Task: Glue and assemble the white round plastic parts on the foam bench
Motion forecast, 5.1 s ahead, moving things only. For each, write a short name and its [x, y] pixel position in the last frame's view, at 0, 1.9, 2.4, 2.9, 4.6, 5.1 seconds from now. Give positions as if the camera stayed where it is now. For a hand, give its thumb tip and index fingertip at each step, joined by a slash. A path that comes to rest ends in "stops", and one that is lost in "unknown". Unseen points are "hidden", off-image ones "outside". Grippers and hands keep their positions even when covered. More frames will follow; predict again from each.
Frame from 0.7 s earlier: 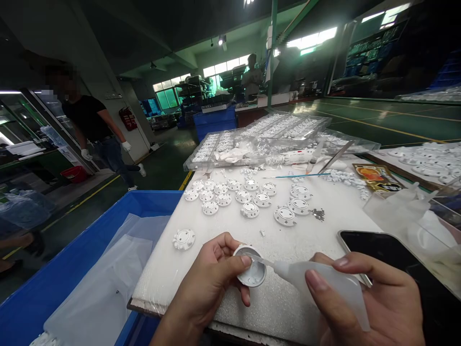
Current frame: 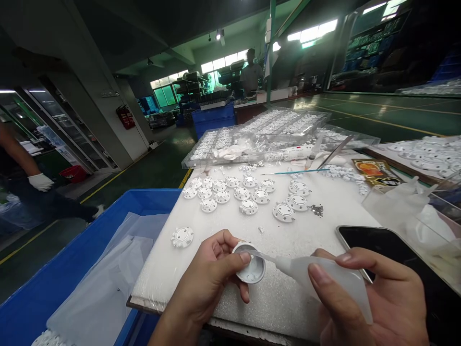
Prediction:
translucent glue bottle: [328, 282] [295, 266] stops
white round plastic part: [249, 263] [242, 266] [243, 269] [243, 266] [255, 282] [256, 282]
thin metal pick tool: hidden hidden hidden [316, 304] outside hidden
left hand: [253, 252]/[240, 254] [251, 257]/[237, 259] [249, 258]/[237, 259] [249, 257]/[238, 258] [256, 285]/[249, 287] [258, 285]/[253, 288]

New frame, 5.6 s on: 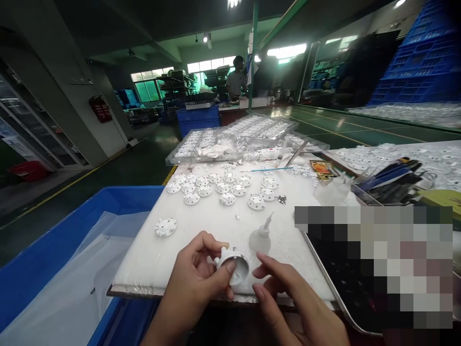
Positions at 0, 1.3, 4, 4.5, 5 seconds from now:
white round plastic part: [233, 266] [234, 269] [197, 230] stops
left hand: [236, 256]/[222, 252] [228, 292]/[226, 263] [254, 295]/[241, 325] [255, 292]/[245, 322] [224, 263]/[212, 274]
right hand: [256, 285]/[252, 257] [240, 272]/[232, 261] unknown

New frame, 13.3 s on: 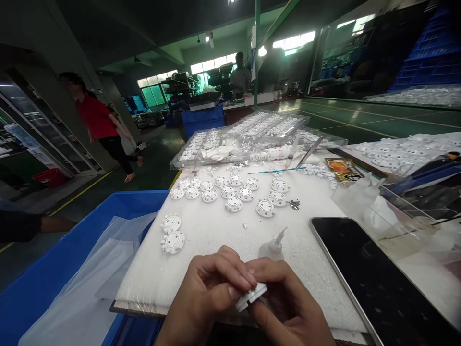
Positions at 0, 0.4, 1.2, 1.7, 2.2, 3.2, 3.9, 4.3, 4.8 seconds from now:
white round plastic part: [251, 296] [254, 291] [252, 287] [244, 281] [254, 283] [244, 281] [251, 277] stops
black smartphone: [371, 277] [371, 277] [371, 277] [371, 277] [371, 277] [371, 277] [371, 277] [377, 284] [379, 283]
left hand: [249, 286]/[246, 288] [252, 278]/[248, 292] [249, 271]/[240, 247] [251, 264]/[240, 250] [253, 289]/[258, 276] [243, 264]/[244, 259] [250, 277]/[242, 260] stops
right hand: [251, 294]/[251, 283] [251, 289]/[256, 279] [253, 288]/[255, 280] [253, 287]/[249, 279] [253, 286]/[259, 282] [252, 271]/[247, 251] [361, 312]/[443, 272] [348, 286]/[397, 247] [347, 273]/[399, 260]

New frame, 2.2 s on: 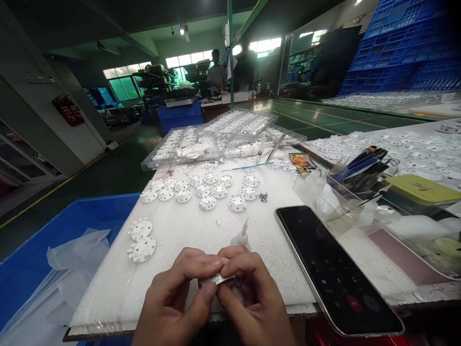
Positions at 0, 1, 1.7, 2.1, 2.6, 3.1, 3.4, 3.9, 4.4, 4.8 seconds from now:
white round plastic part: [220, 278] [211, 276] [220, 271] [220, 271] [220, 271] [222, 277] [216, 281] [207, 285] [204, 287] [203, 286]
black smartphone: [329, 264] [329, 264] [329, 264] [319, 259] [323, 257] stops
left hand: [218, 284]/[222, 271] [211, 260]/[214, 255] [218, 271]/[213, 255] [217, 273]/[213, 257] [219, 272]/[212, 255] [218, 285]/[219, 265] [211, 273]/[221, 266] [200, 267]/[205, 264] [191, 261]/[194, 263] [199, 277]/[197, 277]
right hand: [220, 280]/[223, 275] [220, 266]/[214, 247] [309, 285]/[363, 241] [301, 264]/[336, 225] [302, 252]/[338, 235] [244, 304]/[232, 264] [229, 286]/[219, 258] [226, 289]/[208, 277] stops

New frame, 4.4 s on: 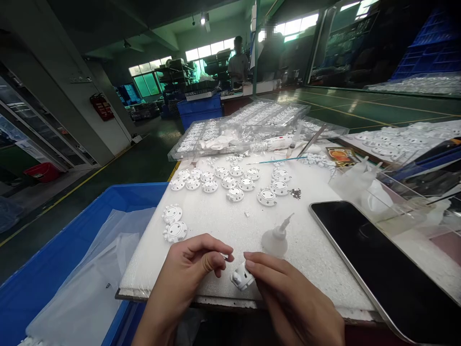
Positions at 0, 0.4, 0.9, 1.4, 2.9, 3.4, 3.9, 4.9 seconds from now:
translucent glue bottle: [274, 240] [274, 240] [274, 240] [274, 240] [274, 240] [274, 240] [274, 240] [286, 267]
white round plastic part: [242, 276] [241, 274] [239, 277] [239, 275] [232, 248] [230, 248] [226, 245] [225, 239]
left hand: [229, 249]/[229, 252] [237, 266]/[235, 265] [235, 272]/[237, 272] [244, 277]/[240, 263] [226, 243]/[228, 234] [227, 243]/[228, 234] [223, 240]/[224, 233] [222, 235]/[222, 232]
right hand: [263, 279]/[246, 265] [262, 280]/[246, 268] [262, 281]/[242, 269] [261, 289]/[243, 272] unknown

